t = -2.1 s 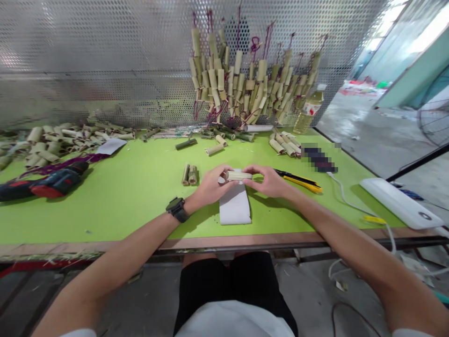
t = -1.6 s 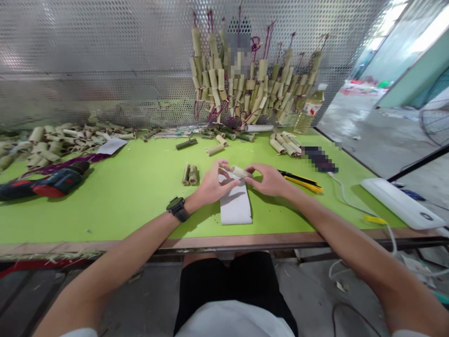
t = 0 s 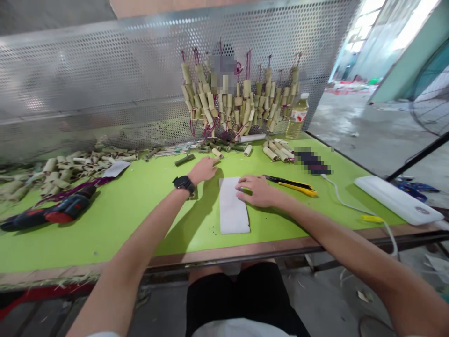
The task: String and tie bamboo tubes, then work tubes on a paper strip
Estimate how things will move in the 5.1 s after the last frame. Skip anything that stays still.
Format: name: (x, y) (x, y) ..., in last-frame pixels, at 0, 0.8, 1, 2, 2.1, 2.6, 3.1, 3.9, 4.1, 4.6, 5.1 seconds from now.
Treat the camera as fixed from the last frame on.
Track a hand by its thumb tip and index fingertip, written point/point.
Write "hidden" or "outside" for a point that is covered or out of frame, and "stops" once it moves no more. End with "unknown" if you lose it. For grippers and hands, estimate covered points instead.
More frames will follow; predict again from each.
pale bamboo tube: (215, 162) (223, 174) (226, 173) (236, 181) (236, 182) (234, 185) (233, 186) (234, 183) (237, 181) (239, 197) (239, 191)
white paper strip: (234, 204) (234, 204) (234, 204) (234, 208) (233, 209) (231, 213) (231, 213) (232, 212) (236, 210) (227, 202) (227, 202)
left hand: (222, 167)/(220, 166) (233, 176)/(234, 170) (233, 175)/(235, 167) (242, 185)/(234, 188) (241, 186)/(234, 188) (242, 189)/(231, 189) (243, 188)/(231, 190) (242, 185)/(240, 179) (246, 189)/(240, 183) (242, 213)/(237, 194) (243, 215)/(235, 186)
right hand: (235, 195)/(234, 192) (236, 197)/(233, 191) (236, 197)/(233, 190) (239, 180)/(233, 177) (236, 181)/(233, 178) (237, 179)/(238, 183) (241, 174)/(240, 178) (235, 185)/(229, 178) (237, 181)/(231, 176) (236, 188)/(241, 190) (239, 183)/(245, 187)

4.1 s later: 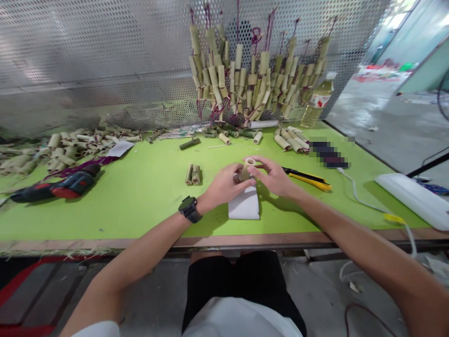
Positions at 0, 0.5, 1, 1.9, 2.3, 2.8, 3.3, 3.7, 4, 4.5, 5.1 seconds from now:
pale bamboo tube: (248, 168) (247, 185) (248, 179) (243, 179) (243, 176) (245, 171) (245, 172) (244, 169) (244, 183) (244, 179) (244, 176)
white paper strip: (243, 199) (234, 190) stops
left hand: (255, 178)/(249, 171) (249, 203)/(244, 182) (249, 204)/(242, 174) (248, 199)/(238, 172) (247, 200)/(238, 172) stops
right hand: (246, 168)/(240, 163) (243, 176)/(249, 179) (247, 171)/(252, 176) (240, 170)/(246, 174) (239, 167)/(247, 173) (243, 163)/(248, 169) (243, 166)/(250, 173) (242, 165)/(249, 171) (241, 170)/(249, 180) (242, 168)/(248, 176) (243, 166)/(249, 175)

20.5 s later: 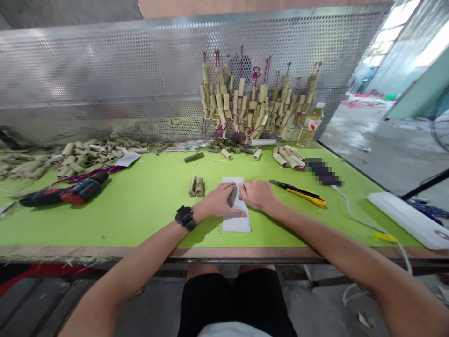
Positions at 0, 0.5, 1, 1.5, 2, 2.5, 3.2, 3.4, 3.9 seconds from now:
pale bamboo tube: (242, 196) (241, 195) (242, 195) (245, 190) (235, 202) (237, 202) (243, 197) (258, 181) (255, 182)
right hand: (239, 183)/(246, 190) (239, 183)/(244, 191) (239, 183)/(245, 192) (241, 181)/(248, 189) (233, 192)/(239, 200) (235, 189)/(242, 197) (239, 183)/(245, 194) (256, 170)/(262, 181) (256, 170)/(260, 183)

